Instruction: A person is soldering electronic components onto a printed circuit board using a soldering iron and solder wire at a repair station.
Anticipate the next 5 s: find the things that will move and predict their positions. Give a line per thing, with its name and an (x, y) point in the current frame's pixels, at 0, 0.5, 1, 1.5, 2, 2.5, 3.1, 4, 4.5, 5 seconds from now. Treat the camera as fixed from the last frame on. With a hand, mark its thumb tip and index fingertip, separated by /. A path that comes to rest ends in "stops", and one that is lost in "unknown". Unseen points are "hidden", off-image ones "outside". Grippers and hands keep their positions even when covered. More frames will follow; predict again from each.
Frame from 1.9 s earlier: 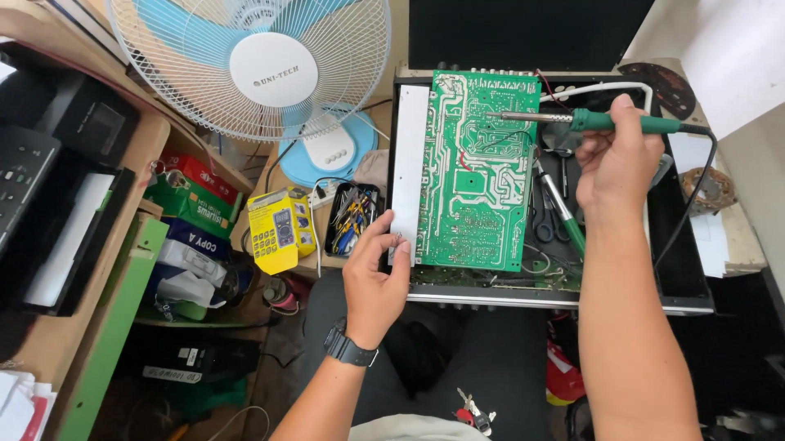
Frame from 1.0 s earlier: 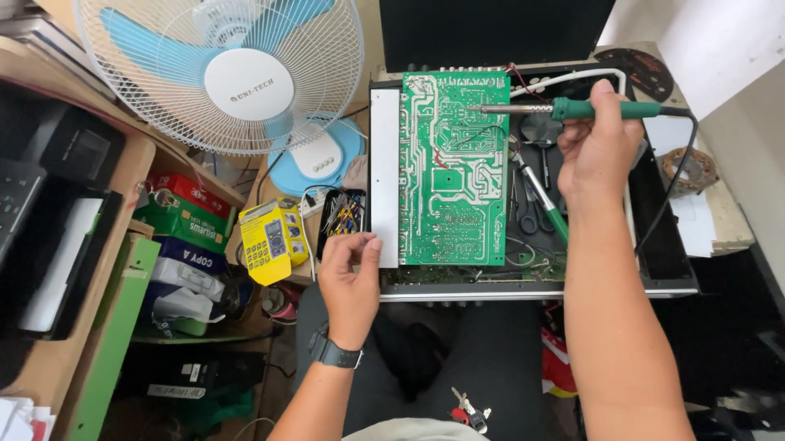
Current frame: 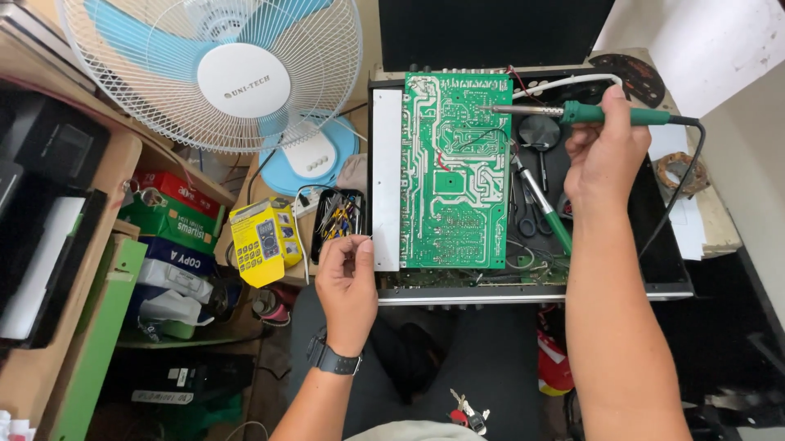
green-handled soldering iron: (577, 113) (538, 115) (466, 240) (469, 264) (470, 269) (498, 259) (755, 92) (703, 183) (661, 157) (584, 127)
thin solder wire: (365, 235) (393, 259) (426, 287) (434, 301) (436, 308) (437, 294) (519, 328) (625, 372) hidden hidden
black multimeter test lead: hidden hidden (620, 297) (620, 297) (620, 297) (620, 297) (620, 297) (605, 326) (534, 337) (481, 263)
left hand: (364, 246)/(368, 244) (379, 244)/(380, 241) (427, 289)/(423, 283) (423, 307)/(424, 307) (429, 312)/(432, 316) (419, 297)/(419, 311) (398, 269)/(401, 272) (614, 365)/(621, 365) (486, 395)/(481, 397) (449, 267)/(451, 262)
right hand: (614, 89)/(606, 116) (584, 119)/(570, 92) (436, 290)/(458, 273) (447, 301)/(465, 300) (454, 309)/(469, 307) (485, 294)/(496, 293) outside/(779, 81) (741, 221)/(722, 161) (695, 169)/(675, 143) (628, 124)/(596, 111)

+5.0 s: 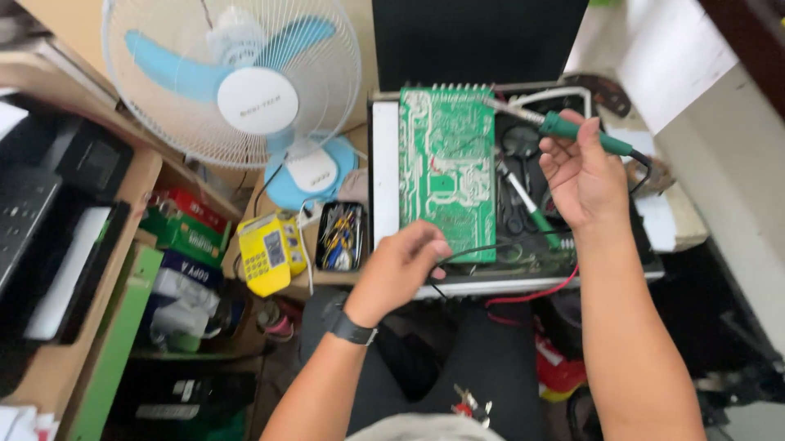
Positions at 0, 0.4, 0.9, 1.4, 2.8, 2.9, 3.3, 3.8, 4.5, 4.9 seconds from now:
green-handled soldering iron: (558, 126) (573, 88) (569, 114) (563, 114) (551, 116) stops
black multimeter test lead: (476, 250) (528, 249) stops
left hand: (447, 248)/(449, 244) (451, 144)/(452, 144) (453, 122)/(452, 125) (456, 121)/(454, 123) (453, 129)/(449, 133) (453, 128)/(449, 133) (453, 129)/(449, 133) (452, 123)/(448, 128) (446, 123)/(444, 127) (447, 128)/(443, 133)
right hand: (593, 120)/(567, 113) (602, 69)/(588, 85) (589, 94)/(587, 104) (583, 94)/(584, 103) (569, 94)/(569, 108) stops

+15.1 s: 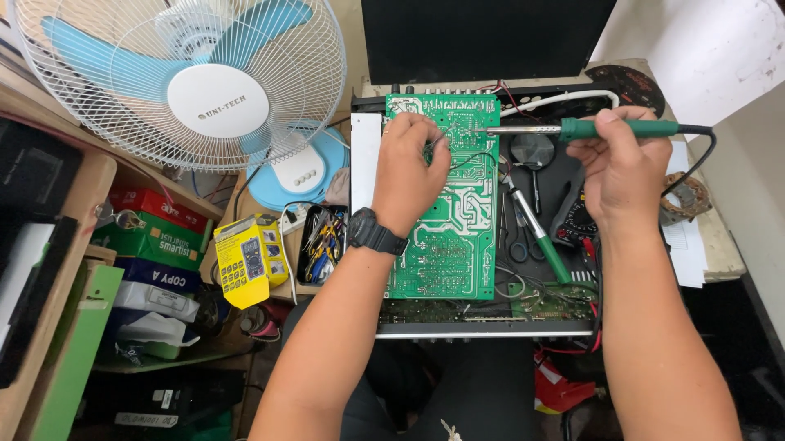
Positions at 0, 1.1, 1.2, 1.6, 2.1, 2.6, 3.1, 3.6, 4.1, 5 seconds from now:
right hand: (604, 116)/(609, 119) (587, 118)/(596, 124) stops

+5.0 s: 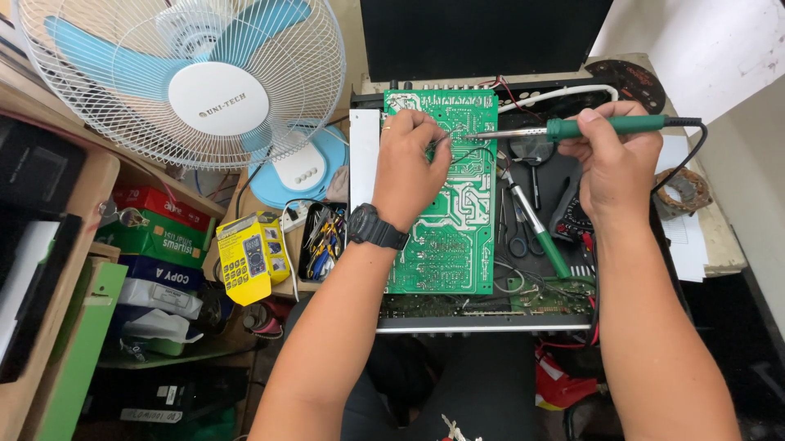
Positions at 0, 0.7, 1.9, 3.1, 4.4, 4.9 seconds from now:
green-handled soldering iron: (559, 129) (558, 129) (562, 129) (561, 129) (577, 123) (561, 129)
thin solder wire: (450, 135) (451, 134) (448, 131) (453, 134) (436, 116) (444, 128)
left hand: (445, 140)/(443, 144) (445, 140)/(443, 144) (444, 136)/(443, 139) (447, 140)/(446, 142) (432, 126)/(431, 107) (441, 140)/(440, 146)
right hand: (585, 112)/(593, 119) (583, 113)/(592, 119) (588, 114)/(596, 118) (586, 113)/(594, 117) (607, 111)/(616, 112) (588, 112)/(594, 117)

